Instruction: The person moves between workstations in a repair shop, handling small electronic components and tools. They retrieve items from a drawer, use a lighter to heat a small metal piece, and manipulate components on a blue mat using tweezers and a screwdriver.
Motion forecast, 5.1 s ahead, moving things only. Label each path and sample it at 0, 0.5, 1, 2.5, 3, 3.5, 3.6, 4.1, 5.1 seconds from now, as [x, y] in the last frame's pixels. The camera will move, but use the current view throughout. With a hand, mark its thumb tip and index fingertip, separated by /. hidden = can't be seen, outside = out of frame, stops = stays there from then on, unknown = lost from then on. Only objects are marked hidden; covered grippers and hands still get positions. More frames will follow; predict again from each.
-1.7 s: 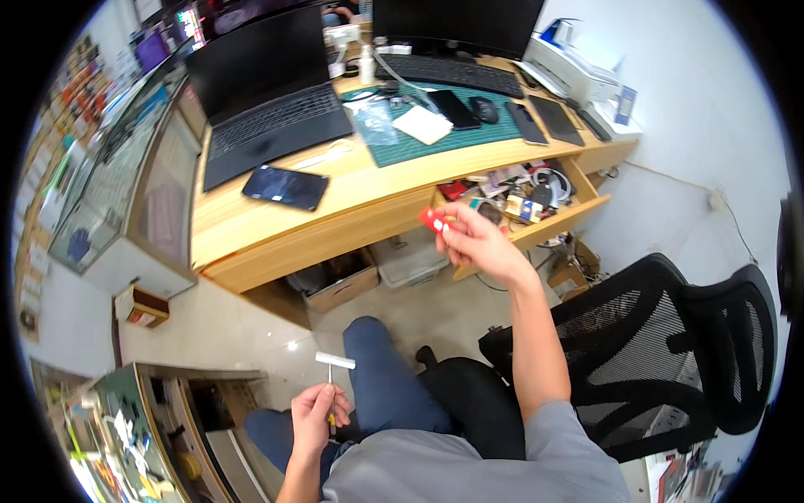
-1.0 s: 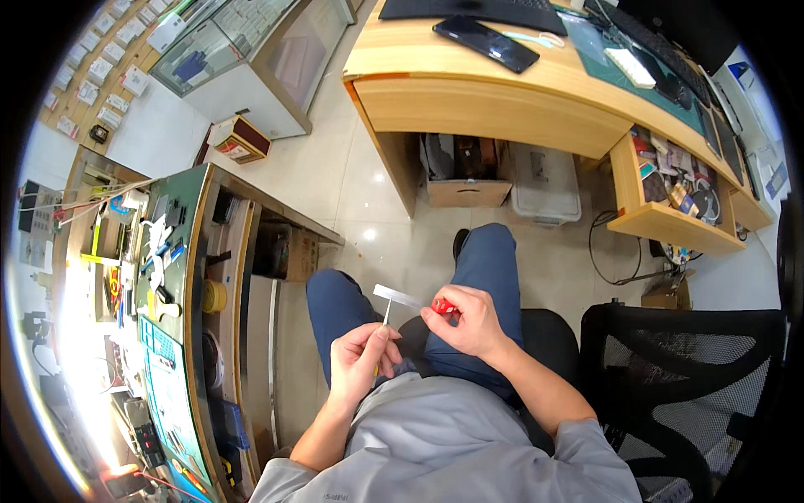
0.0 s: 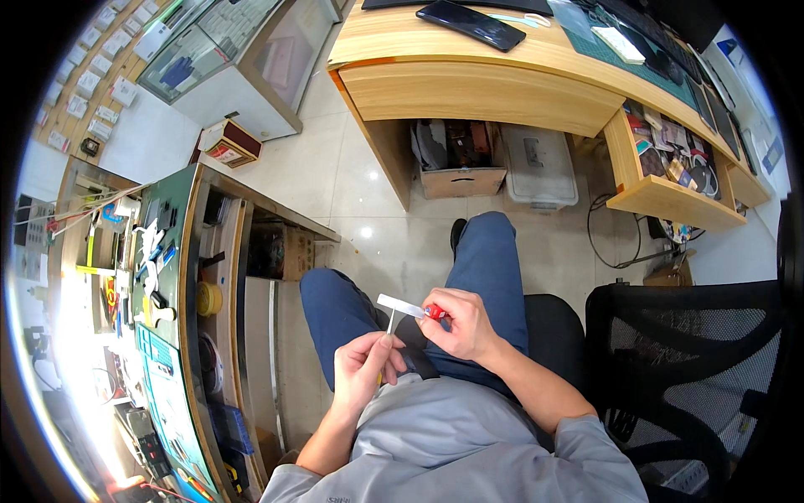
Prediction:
small yellow-handled screwdriver: [386, 346] [388, 346] [387, 348] [393, 346] [409, 357] hidden hidden hidden [405, 354]
thin metal strip: [401, 306] [405, 307] [404, 308] [411, 310] [432, 324] hidden hidden hidden [427, 320]
left hand: [384, 336]/[400, 346] [387, 339]/[404, 347] [387, 339]/[404, 347] [391, 339]/[408, 349] [409, 352]/[424, 363] unknown

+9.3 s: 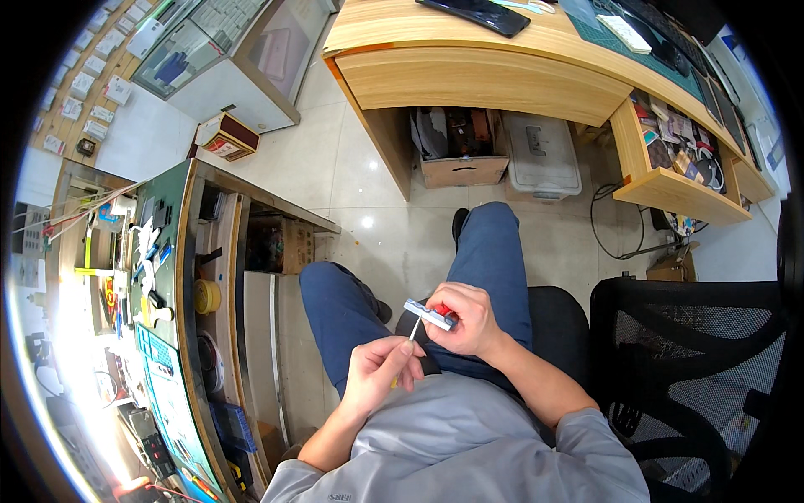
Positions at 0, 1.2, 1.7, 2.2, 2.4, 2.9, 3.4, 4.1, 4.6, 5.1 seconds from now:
small yellow-handled screwdriver: [407, 351] [401, 348] [401, 348] [401, 348] [401, 349] [401, 349] [408, 351] [415, 355] [415, 356] [390, 344]
thin metal strip: [428, 316] [421, 312] [421, 313] [421, 312] [420, 311] [422, 312] [430, 317] [438, 321] [438, 322] [408, 304]
left hand: [406, 344]/[421, 354] [400, 342]/[416, 353] [400, 342]/[416, 352] [401, 342]/[416, 352] [400, 341]/[415, 353] [400, 340]/[417, 353] [406, 346]/[422, 356] [414, 351]/[430, 362] [415, 350]/[430, 362] [389, 334]/[406, 345]

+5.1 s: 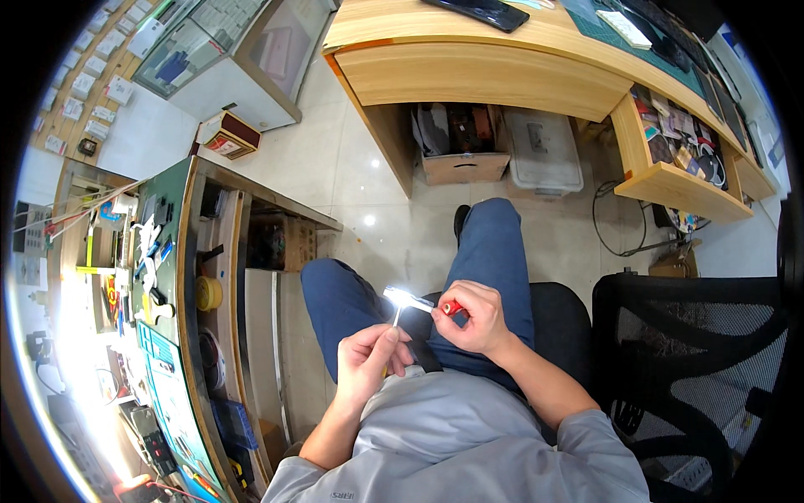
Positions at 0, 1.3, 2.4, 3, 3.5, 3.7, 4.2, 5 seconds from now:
small yellow-handled screwdriver: [391, 340] [395, 341] [397, 341] [396, 342] [420, 351] stops
thin metal strip: [408, 299] [414, 302] [415, 303] [414, 303] [445, 318] stops
left hand: [390, 330]/[407, 341] [395, 334]/[412, 342] [395, 332]/[411, 343] [395, 332]/[411, 343] [421, 349]/[436, 358] stops

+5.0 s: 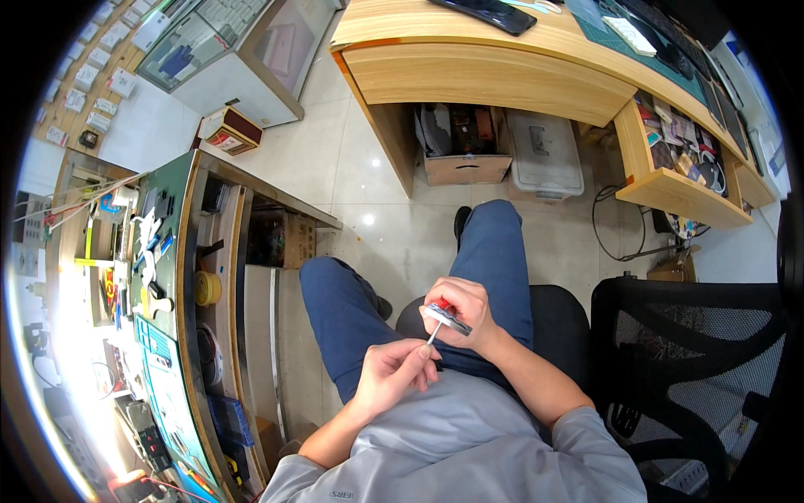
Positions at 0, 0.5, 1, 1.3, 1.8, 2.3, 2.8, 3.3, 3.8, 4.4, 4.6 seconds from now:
small yellow-handled screwdriver: [423, 352] [422, 351] [420, 351] [419, 349] [418, 349] [414, 346] stops
thin metal strip: [448, 319] [447, 318] [445, 318] [444, 317] [441, 315] [436, 312] stops
left hand: [424, 348]/[437, 359] [423, 347]/[436, 358] [421, 346]/[436, 357] [420, 346]/[435, 356] [418, 345]/[433, 355] [413, 343]/[429, 353] stops

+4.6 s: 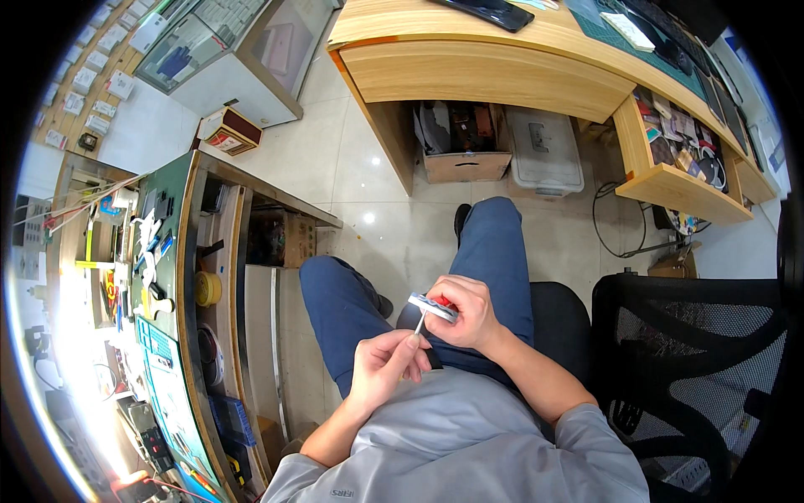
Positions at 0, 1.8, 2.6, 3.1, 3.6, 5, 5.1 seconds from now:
thin metal strip: [432, 308] [425, 302] hidden hidden [421, 301] [415, 297] [413, 296]

